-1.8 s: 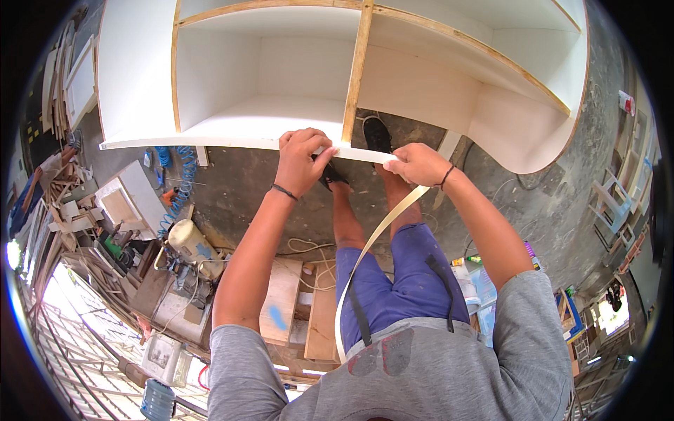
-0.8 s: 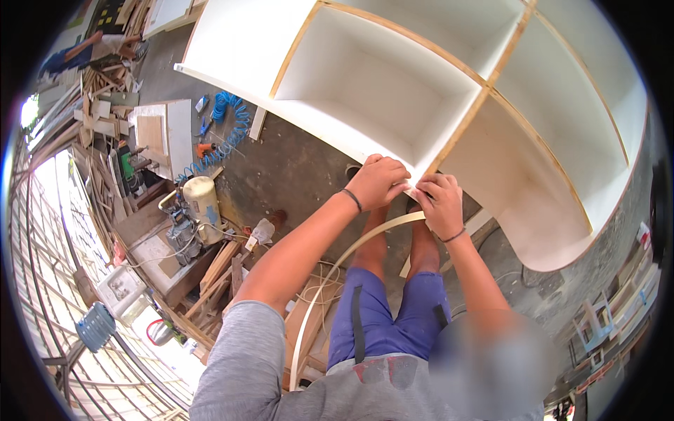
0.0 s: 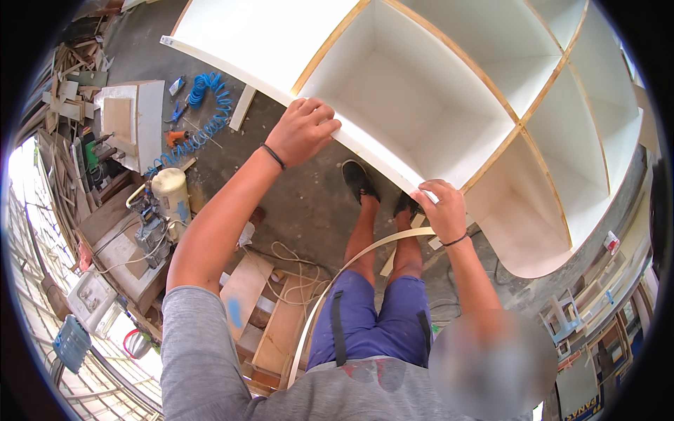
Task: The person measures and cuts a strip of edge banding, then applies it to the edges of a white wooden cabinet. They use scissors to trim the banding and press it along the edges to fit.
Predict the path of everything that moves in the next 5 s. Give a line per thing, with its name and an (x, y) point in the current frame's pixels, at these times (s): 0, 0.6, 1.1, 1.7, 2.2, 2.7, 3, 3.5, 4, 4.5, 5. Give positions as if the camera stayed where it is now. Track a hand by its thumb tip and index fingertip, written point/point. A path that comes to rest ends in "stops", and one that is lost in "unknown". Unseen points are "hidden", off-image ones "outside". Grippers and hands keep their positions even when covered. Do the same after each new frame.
long white edge banding strip: (360, 254) (369, 243) (371, 241) (330, 259) (314, 255) (305, 247) (295, 245) (276, 391) stops
left hand: (329, 139)/(333, 128) (328, 133)/(337, 124) (328, 134)/(337, 124) (273, 97)/(277, 87) (274, 95)/(278, 90) (287, 219)/(272, 200) (317, 291)/(304, 280) (346, 307)/(334, 301) (377, 320)/(379, 317) (435, 325)/(445, 318) (416, 348)/(419, 341)
right hand: (416, 194)/(421, 189) (414, 193)/(420, 190) (386, 167)/(395, 169) (353, 141)/(367, 140) (299, 101)/(317, 73) (247, 78)/(266, 65) (219, 58)/(241, 57) (229, 39)/(245, 38) (366, 109)/(359, 94) (359, 249)/(356, 234) (330, 334)/(330, 325)

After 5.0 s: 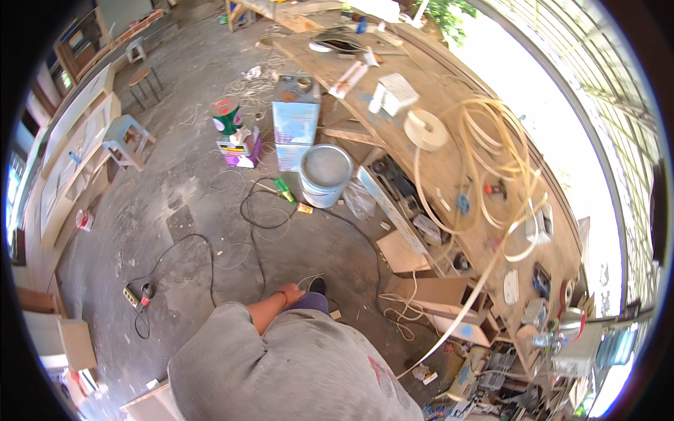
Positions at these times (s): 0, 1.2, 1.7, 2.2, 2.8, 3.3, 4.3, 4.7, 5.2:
small white block: hidden hidden outside outside outside outside (207, 30) (179, 48) (134, 95)
left hand: (302, 295)/(298, 293) (213, 255)/(212, 259) (145, 191)/(148, 194) (160, 159)/(159, 159) (178, 100)/(178, 102) (189, 87)/(187, 90) (209, 79)/(211, 84) (195, 81)/(199, 87) (203, 109)/(210, 110)
right hand: (380, 358)/(378, 358) (259, 164)/(262, 166) (222, 141)/(224, 144) (216, 90)/(217, 93) (235, 53)/(235, 55) (274, 12)/(275, 11) (242, 32)/(242, 34) (178, 52)/(182, 56) (129, 106)/(136, 107)

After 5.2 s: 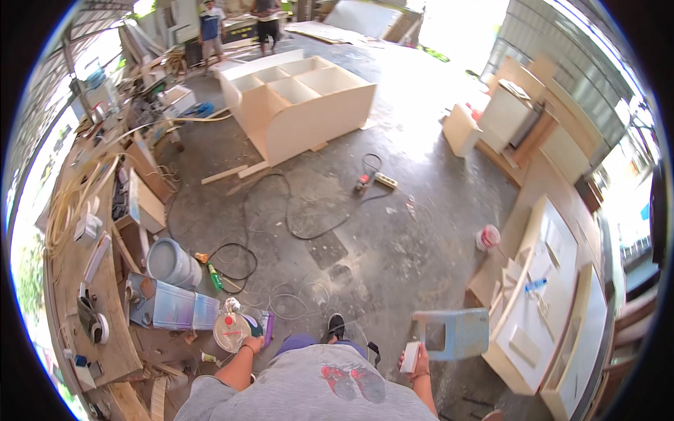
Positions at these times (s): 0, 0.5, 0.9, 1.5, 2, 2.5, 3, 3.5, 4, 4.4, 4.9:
long white edge banding strip: (195, 119) (195, 119) (195, 119) (195, 119) (195, 119) (195, 119) (195, 119) (206, 120) (209, 115) (208, 111) (206, 110)
small white block: (410, 357) (328, 218) (316, 202) (254, 162) (232, 141) (222, 119) (236, 87) (236, 87) (233, 85) (233, 86) (229, 82)
left hand: (268, 341)/(262, 343) (268, 320)/(267, 328) (207, 240)/(210, 246) (149, 173)/(150, 176) (154, 148)/(154, 149) (176, 129)/(178, 131) (217, 101)/(219, 104) (235, 100)/(241, 101) (236, 103)/(242, 101) (237, 101)/(244, 102) (226, 106)/(233, 110)
right hand: (424, 344)/(408, 348) (336, 213)/(330, 219) (321, 216)/(324, 215) (256, 175)/(267, 173) (234, 151)/(245, 155) (225, 129)/(236, 128) (239, 97)/(245, 95) (238, 96)/(244, 95) (236, 93)/(241, 92) (236, 93)/(242, 92) (232, 88)/(236, 86)

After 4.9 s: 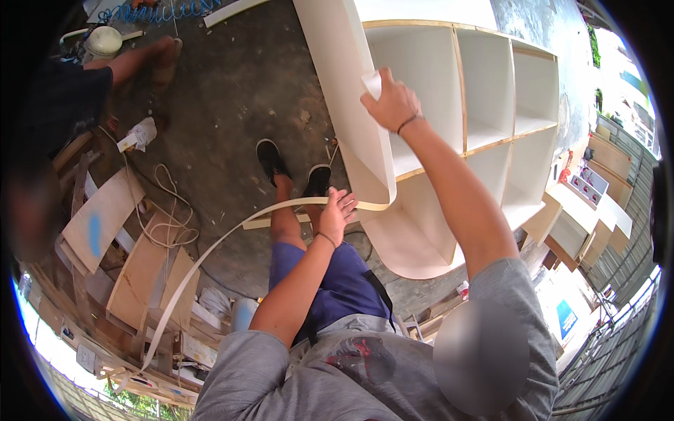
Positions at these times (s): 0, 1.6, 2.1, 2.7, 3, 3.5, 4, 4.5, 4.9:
long white edge banding strip: (263, 212) (271, 187) stops
small white block: (372, 84) outside outside outside outside outside outside outside (355, 34)
left hand: (331, 188)/(347, 191) (270, 222)/(274, 223) (273, 219)/(276, 219) (278, 218)/(275, 219) (276, 217)/(273, 217) (272, 216)/(274, 214) (263, 214)/(266, 214) (256, 214)/(255, 212) (248, 227)/(245, 221)
right hand: (367, 98)/(384, 74) outside outside outside outside outside outside outside (355, 49)/(367, 30)

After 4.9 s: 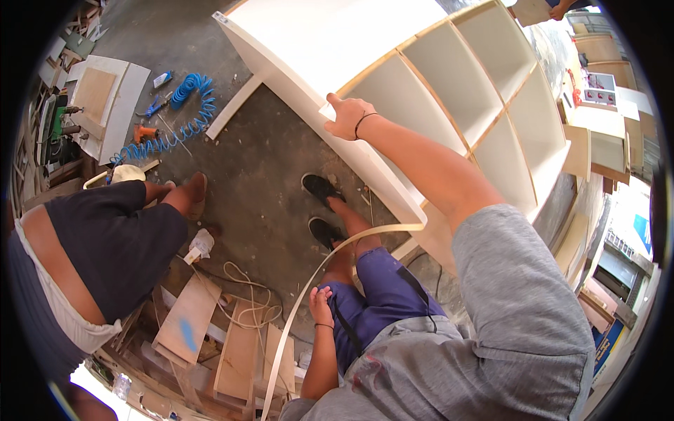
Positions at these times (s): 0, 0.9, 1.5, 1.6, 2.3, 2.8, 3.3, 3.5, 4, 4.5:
long white edge banding strip: (329, 258) (329, 258) (329, 258) (329, 258) (262, 317) (281, 319) (370, 256) stops
small white block: (327, 111) (437, 257) (407, 338) (388, 370) hidden hidden hidden hidden (371, 393) (384, 366)
blue-handled scissors: hidden hidden hidden hidden outside outside outside outside (426, 415) (439, 394)
left hand: (320, 290)/(317, 286) (348, 316)/(335, 309) (396, 365)/(376, 349) (394, 381)/(377, 365) outside outside outside outside (384, 388)/(382, 377) (395, 366)/(404, 354)
right hand: (334, 124)/(335, 100) (427, 262)/(431, 237) (414, 348)/(406, 330) (403, 373)/(387, 360) (349, 355)/(341, 336) (313, 374)/(303, 355) (327, 377)/(318, 359) (334, 389)/(324, 372) (392, 388)/(382, 375) (407, 355)/(401, 335)

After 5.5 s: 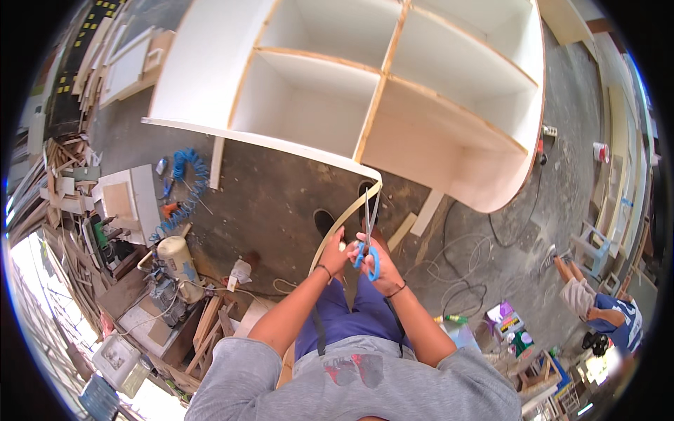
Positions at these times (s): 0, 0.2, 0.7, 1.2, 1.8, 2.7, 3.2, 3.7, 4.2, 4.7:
long white edge banding strip: (335, 227) (335, 227) (353, 218) (361, 201) (370, 187) (377, 182) (377, 182) (377, 182) (372, 192) (281, 297)
small white block: (342, 246) (358, 228) (329, 234) (372, 230) (375, 207) hidden hidden hidden hidden hidden
blue-handled scissors: (368, 240) (371, 232) (351, 218) (356, 187) (356, 183) (356, 183) (355, 185) (353, 185) (354, 191) (380, 233)
left hand: (354, 246)/(343, 228) (371, 227)/(356, 207) (342, 229)/(335, 222) (384, 230)/(376, 214) (390, 212)/(376, 194) (391, 195)/(383, 178) (386, 194)/(381, 187) (386, 194)/(381, 186) (368, 206)/(374, 197) (325, 249)/(324, 240)
right hand: (367, 257)/(360, 236) (359, 251)/(358, 236) (333, 238)/(338, 228) (338, 211)/(346, 200) (341, 206)/(348, 198) (341, 203)/(348, 199) (340, 202)/(347, 198) (343, 197)/(349, 195) (344, 205)/(350, 201) (374, 235)/(382, 218)

